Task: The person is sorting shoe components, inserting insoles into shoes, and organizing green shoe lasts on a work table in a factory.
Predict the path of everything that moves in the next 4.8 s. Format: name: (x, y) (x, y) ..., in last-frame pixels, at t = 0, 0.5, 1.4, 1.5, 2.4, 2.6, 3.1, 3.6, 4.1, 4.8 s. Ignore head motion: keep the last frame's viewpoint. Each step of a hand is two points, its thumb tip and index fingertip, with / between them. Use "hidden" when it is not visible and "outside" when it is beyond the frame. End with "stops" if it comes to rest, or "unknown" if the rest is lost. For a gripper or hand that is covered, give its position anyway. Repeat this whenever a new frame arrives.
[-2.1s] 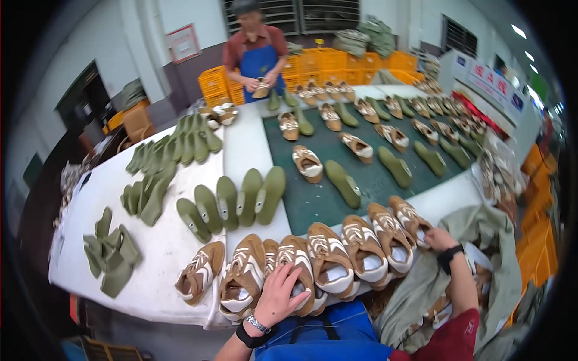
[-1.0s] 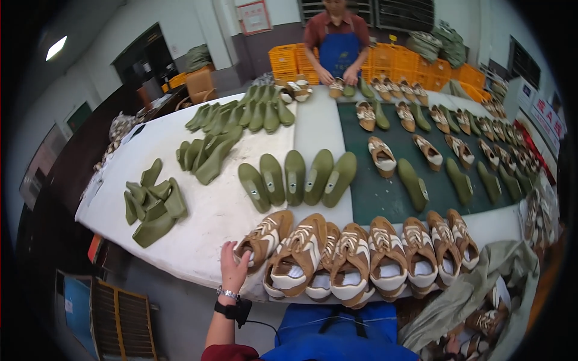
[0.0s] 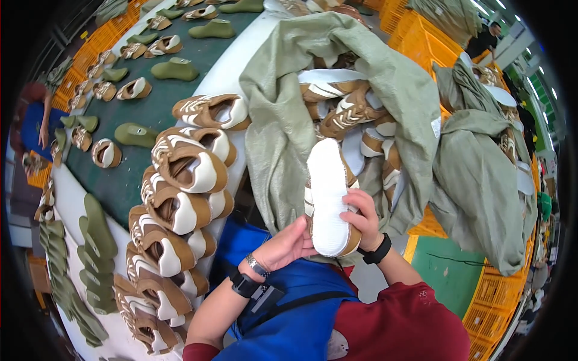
brown sneaker upper with white stripes: (331, 197) (316, 193) (291, 233) (282, 228) (263, 218) (264, 213) (257, 224) (262, 232) (264, 229) (239, 241)
brown sneaker upper with white stripes: hidden hidden hidden hidden (350, 175) (325, 187) (282, 214) (280, 215) (284, 210) (274, 209)
brown sneaker upper with white stripes: (392, 171) (392, 171) (392, 171) (392, 171) (392, 171) (392, 171) (392, 171) (392, 171) (348, 186) (334, 187)
left hand: (314, 230)/(314, 214) (296, 237)/(307, 213) (276, 261)/(271, 229) (270, 257)/(262, 228) (264, 246)/(250, 220) (266, 240)/(247, 215) (266, 251)/(257, 226) (268, 258)/(251, 229) (269, 257)/(252, 229) (233, 270)/(241, 241)
right hand: (341, 219)/(343, 211) (314, 204)/(315, 175) (309, 188)/(301, 187) (318, 170)/(311, 171) (357, 216)/(356, 195) (329, 238)/(336, 214) (297, 258)/(290, 248) (327, 182)/(327, 180) (388, 183)/(382, 174) (343, 204)/(337, 204)

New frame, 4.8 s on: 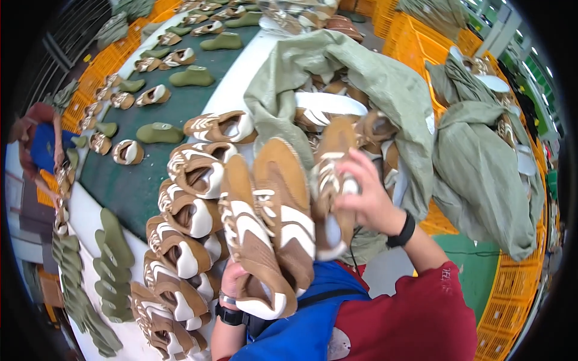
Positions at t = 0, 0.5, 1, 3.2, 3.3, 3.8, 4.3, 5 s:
brown sneaker upper with white stripes: (253, 244) (197, 272) (87, 270) (86, 254) stops
brown sneaker upper with white stripes: (284, 212) (208, 236) (80, 264) (77, 256) stops
brown sneaker upper with white stripes: (334, 185) (225, 241) (76, 265) (74, 235) stops
green plastic shoe last: (117, 236) (117, 236) (117, 236) (117, 236) (116, 238) (135, 198) (138, 190) (140, 186)
left hand: (247, 267)/(254, 241) (188, 304)/(204, 278) (88, 280)/(81, 272) outside outside outside outside outside
right hand: (346, 201)/(339, 201) (228, 264)/(234, 264) (256, 141)/(248, 134) (68, 207)/(72, 201) (100, 253)/(104, 243) (145, 208)/(138, 210) (140, 192)/(131, 182) (115, 179)/(117, 166)

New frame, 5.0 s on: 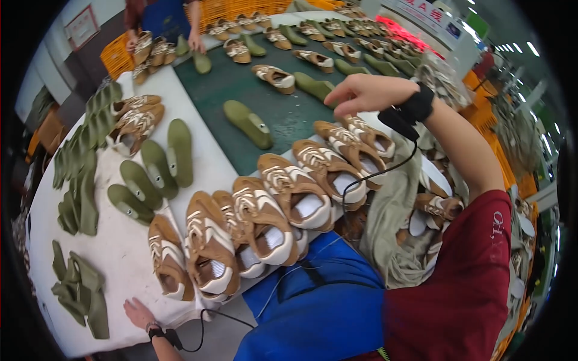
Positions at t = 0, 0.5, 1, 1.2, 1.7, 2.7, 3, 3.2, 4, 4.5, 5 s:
brown sneaker upper with white stripes: (329, 171) (329, 171) (321, 82) (244, 64) (216, 100) (230, 92) stops
brown sneaker upper with white stripes: hidden hidden hidden hidden hidden (432, 206) (428, 206) (433, 204) (271, 154) (253, 177) (266, 187)
left hand: (133, 300)/(126, 302) (133, 302)/(127, 304) (135, 303)/(128, 305) (137, 304)/(129, 305) (141, 309)/(133, 309) (153, 299)/(144, 296) (153, 288)/(144, 278) (260, 266)/(257, 248) (308, 247)/(271, 213) (303, 258)/(227, 213) (312, 258)/(252, 211)
right hand: (336, 108)/(326, 99) (381, 189)/(370, 175) (337, 95)/(328, 81) (241, 69)/(240, 62) (227, 107)/(217, 90) (417, 237)/(416, 239) (436, 219)/(448, 214) (438, 210)/(443, 208) (328, 192)/(302, 205) (318, 219)/(302, 183) (305, 217)/(289, 204)

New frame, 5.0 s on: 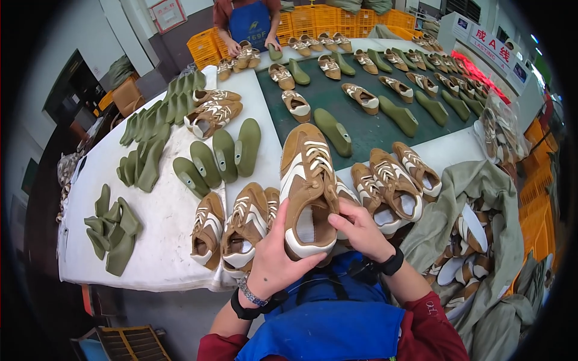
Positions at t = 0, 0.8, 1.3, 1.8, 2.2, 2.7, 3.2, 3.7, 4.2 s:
brown sneaker upper with white stripes: (308, 190) (195, 131) (217, 123) stops
brown sneaker upper with white stripes: hidden hidden hidden (464, 302) (470, 287) (412, 229) (383, 185) (371, 184) (367, 191)
left hand: (321, 255)/(285, 199) (183, 133)/(188, 134) (169, 159)/(174, 150) (283, 256)/(301, 240) (315, 263)/(329, 247) (358, 252)/(359, 229) (300, 246)/(301, 232) (303, 244)/(307, 232) (320, 247)/(322, 236)
right hand: (329, 220)/(319, 206) (397, 217)/(392, 206) (441, 226)/(438, 221) (481, 292)/(485, 295) (473, 281)/(488, 282) (463, 237)/(447, 202) (392, 214)/(423, 196) (358, 213)/(367, 196) (436, 261)/(436, 258)

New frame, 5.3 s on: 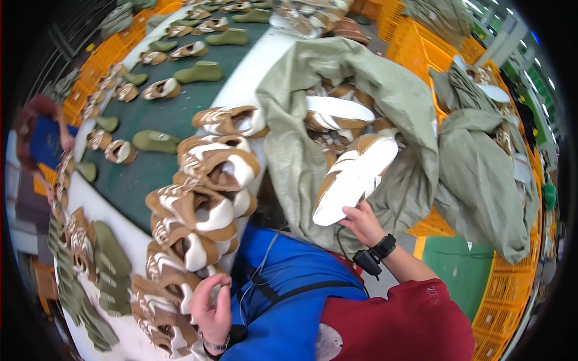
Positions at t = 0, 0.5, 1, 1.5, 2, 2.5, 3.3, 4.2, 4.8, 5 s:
brown sneaker upper with white stripes: (356, 179) (209, 228) (191, 257) (133, 266) (80, 264) (78, 288) stops
left hand: (224, 290)/(219, 278) (227, 322)/(159, 288) (147, 328)/(159, 305) (108, 322)/(110, 313) (81, 290)/(71, 282) (171, 360)/(162, 360) (174, 341)/(172, 337) (179, 339)/(175, 335) outside outside
right hand: (346, 207)/(343, 196) (220, 193)/(195, 199) (171, 211)/(168, 207) (213, 202)/(193, 182) (256, 161)/(248, 154) (248, 201)/(240, 198) (236, 247)/(228, 245) (174, 280)/(170, 276) outside outside

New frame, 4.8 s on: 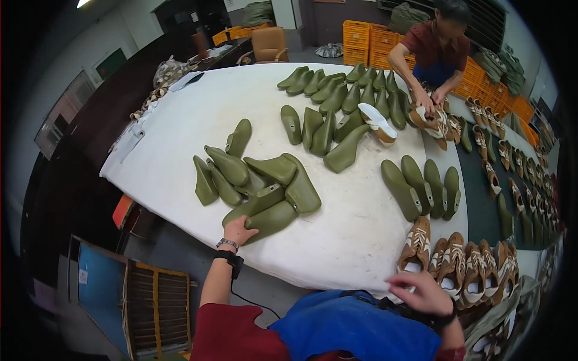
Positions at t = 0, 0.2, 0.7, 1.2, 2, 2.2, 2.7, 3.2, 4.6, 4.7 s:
green plastic shoe last: (269, 220) (277, 227) (297, 211) (354, 186) (354, 186) (354, 186) (354, 186) (353, 190) (392, 178) (393, 177)
green plastic shoe last: (302, 187) (302, 187) (329, 186) (377, 196) (377, 196) (377, 196) (377, 196) (375, 198) (410, 186) (411, 182)
green plastic shoe last: (273, 169) (273, 169) (273, 169) (273, 169) (312, 173) (378, 141) (421, 125) stops
green plastic shoe last: (255, 205) (255, 205) (255, 205) (255, 205) (255, 205) (269, 204) (291, 202) (321, 206) (376, 187) (376, 187)
left hand: (255, 232)/(247, 219) (271, 242)/(265, 222) (300, 234)/(290, 213) (293, 191)/(288, 179) (272, 207)/(265, 198) (287, 210)/(281, 201) (309, 215)/(304, 204) (340, 209)/(336, 215) (367, 201)/(360, 187) (327, 189)/(322, 176)
right hand: (394, 289)/(388, 279) (319, 233)/(317, 210) (331, 219)/(343, 199) (321, 197)/(320, 188) (323, 182)/(317, 190) (392, 156)/(384, 162) (416, 146)/(419, 147) (354, 212)/(355, 200) (391, 205)/(402, 189) (399, 205)/(409, 189)

